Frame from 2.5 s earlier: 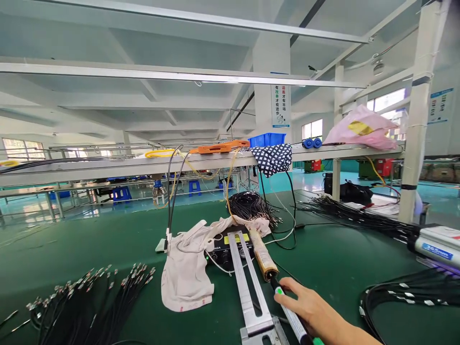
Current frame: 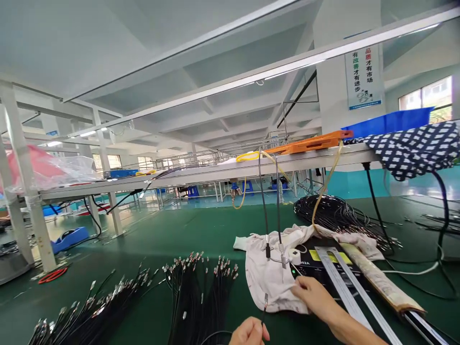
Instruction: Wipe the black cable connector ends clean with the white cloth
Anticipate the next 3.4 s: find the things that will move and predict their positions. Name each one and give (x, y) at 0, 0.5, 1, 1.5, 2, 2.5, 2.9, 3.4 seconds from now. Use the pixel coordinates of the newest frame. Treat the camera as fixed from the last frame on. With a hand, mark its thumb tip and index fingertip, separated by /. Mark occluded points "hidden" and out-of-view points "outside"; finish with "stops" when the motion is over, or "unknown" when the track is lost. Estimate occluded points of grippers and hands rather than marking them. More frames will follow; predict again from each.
white cloth: (272, 268) (263, 272) (261, 275) (261, 275) (263, 277) (263, 278) (262, 277) (267, 276)
black cable with metal connector: hidden (267, 318) (269, 319) (271, 320) (277, 323) (276, 325) (272, 318) (268, 312)
right hand: (290, 294)/(301, 298) (274, 287)/(273, 299) (274, 308)/(280, 306) (272, 302)/(275, 303) (273, 300)/(278, 305) (274, 298)/(282, 305) (275, 300)/(281, 303) (281, 294)/(291, 306)

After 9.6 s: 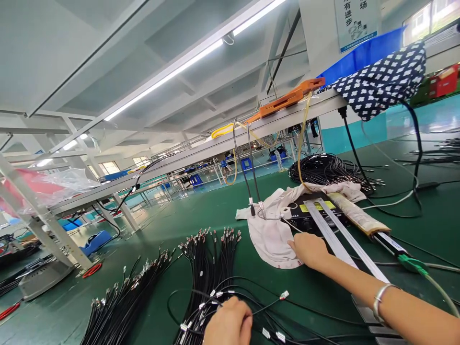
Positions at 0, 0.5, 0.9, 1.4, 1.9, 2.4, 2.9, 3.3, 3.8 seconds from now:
white cloth: (273, 233) (271, 235) (266, 240) stops
black cable with metal connector: hidden (254, 283) (272, 266) (278, 272) (284, 276) (283, 276) (281, 271) (281, 278) (285, 280)
right hand: (288, 245)/(293, 242) (281, 239)/(287, 243) (278, 255)/(278, 257) (291, 268)/(282, 266) (293, 271)/(285, 270) (291, 271)/(284, 268) (286, 259)/(283, 255) (288, 273)/(284, 267) (290, 273)/(287, 272)

